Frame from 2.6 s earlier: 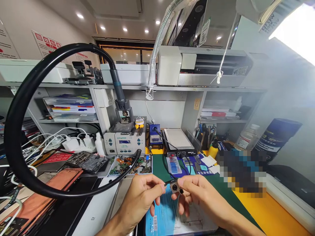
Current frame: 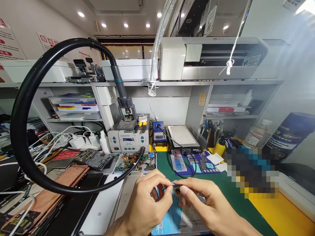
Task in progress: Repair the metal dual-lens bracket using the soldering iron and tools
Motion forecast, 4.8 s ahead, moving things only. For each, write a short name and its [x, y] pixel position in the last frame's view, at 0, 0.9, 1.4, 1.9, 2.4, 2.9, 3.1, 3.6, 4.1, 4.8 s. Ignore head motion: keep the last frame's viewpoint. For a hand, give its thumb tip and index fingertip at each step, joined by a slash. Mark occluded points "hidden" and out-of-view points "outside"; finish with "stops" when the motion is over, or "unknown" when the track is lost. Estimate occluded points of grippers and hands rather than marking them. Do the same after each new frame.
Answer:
left hand: [172, 187]/[173, 194] [171, 186]/[175, 193] [172, 187]/[174, 196] [172, 186]/[175, 191] [175, 182]/[174, 189] [174, 181]/[173, 190] [173, 181]/[171, 189] [166, 182]/[167, 179] [171, 190]/[174, 190] [171, 189]/[174, 194]
right hand: [180, 189]/[170, 184] [180, 187]/[169, 182] [179, 188]/[169, 185] [181, 184]/[172, 186] [181, 182]/[176, 199] [180, 182]/[175, 199] [179, 183]/[172, 194] [182, 181]/[173, 186] [183, 188]/[173, 184] [182, 189]/[171, 186]

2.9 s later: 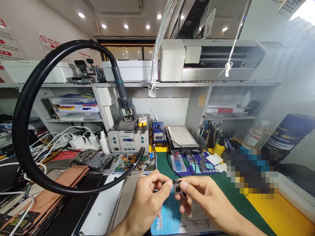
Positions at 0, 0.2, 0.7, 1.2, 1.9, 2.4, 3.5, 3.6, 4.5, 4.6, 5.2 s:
left hand: [174, 181]/[173, 190] [173, 181]/[171, 189] [166, 182]/[167, 179] [171, 190]/[174, 190] [171, 189]/[174, 194] [172, 188]/[174, 190] [172, 195]/[175, 180] [170, 194]/[175, 182] [172, 200]/[180, 188] [173, 201]/[181, 188] [173, 197]/[178, 189]
right hand: [180, 183]/[175, 199] [179, 183]/[172, 194] [181, 181]/[173, 186] [183, 188]/[173, 184] [182, 189]/[171, 186] [181, 188]/[170, 185] [179, 184]/[176, 203] [180, 183]/[176, 202] [184, 186]/[186, 191] [185, 186]/[186, 191] [189, 192]/[181, 174]

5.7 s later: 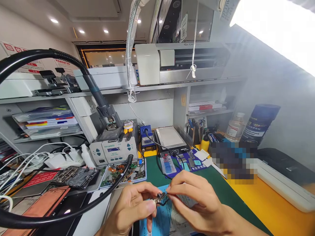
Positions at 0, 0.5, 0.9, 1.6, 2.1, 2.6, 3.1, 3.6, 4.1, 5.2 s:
metal dual-lens camera bracket with flex cables: [160, 198] [161, 199] [160, 199] [161, 200] [161, 200] [161, 202] [158, 195] [161, 207] [162, 211] [161, 205]
left hand: [155, 203]/[163, 198] [157, 203]/[164, 201] [157, 200]/[163, 201] [160, 208]/[163, 197] [160, 209]/[164, 197] [161, 213]/[164, 200] [157, 206]/[161, 191] [159, 216]/[166, 202] [158, 218]/[167, 203] [159, 210]/[167, 201]
right hand: [173, 196]/[167, 196] [173, 199]/[168, 201] [173, 199]/[167, 196] [174, 200]/[168, 196] [173, 200]/[167, 200] [177, 207]/[169, 207] [176, 194]/[174, 196] [171, 200]/[171, 216] [171, 214]/[170, 226] [170, 208]/[167, 221]

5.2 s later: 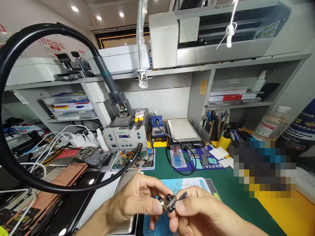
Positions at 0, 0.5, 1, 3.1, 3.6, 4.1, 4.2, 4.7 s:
metal dual-lens camera bracket with flex cables: [168, 203] [166, 200] [166, 200] hidden hidden [167, 192] [167, 194] [166, 195]
left hand: [164, 209]/[175, 199] [162, 214]/[167, 194] [162, 214]/[166, 193] unknown
right hand: [178, 208]/[173, 222] [177, 207]/[177, 215] [175, 210]/[181, 214] unknown

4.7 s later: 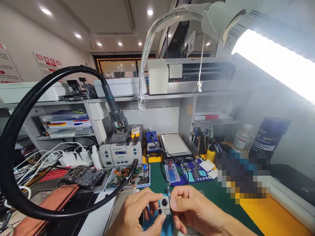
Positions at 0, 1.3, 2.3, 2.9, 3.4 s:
metal dual-lens camera bracket with flex cables: [164, 205] [165, 209] [166, 214] stops
left hand: [157, 214]/[164, 201] [158, 219]/[165, 206] [158, 222]/[168, 210] [160, 224]/[168, 211] [158, 222]/[166, 211]
right hand: [170, 205]/[173, 206] [171, 207]/[174, 208] [173, 209]/[177, 208] [171, 198]/[176, 204] [172, 202]/[174, 205]

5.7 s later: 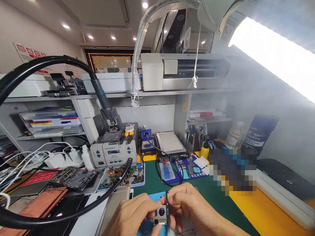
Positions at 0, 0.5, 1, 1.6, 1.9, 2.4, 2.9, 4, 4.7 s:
metal dual-lens camera bracket with flex cables: [161, 215] [157, 210] [157, 208] [158, 208] [158, 208] [157, 209] [157, 208] [156, 212] [154, 208]
left hand: [153, 220]/[160, 210] [149, 219]/[157, 204] [150, 216]/[157, 201] [151, 218]/[160, 201] [151, 216]/[159, 201] [150, 216]/[157, 202] [151, 216]/[156, 201] [149, 218]/[155, 207] [148, 215]/[154, 208]
right hand: [168, 202]/[162, 211] [171, 196]/[164, 193] [169, 204]/[161, 197] [167, 204]/[164, 198] [165, 202]/[167, 201] [163, 199]/[166, 201] [163, 197]/[165, 200] [161, 194]/[163, 198] [162, 194]/[164, 201]

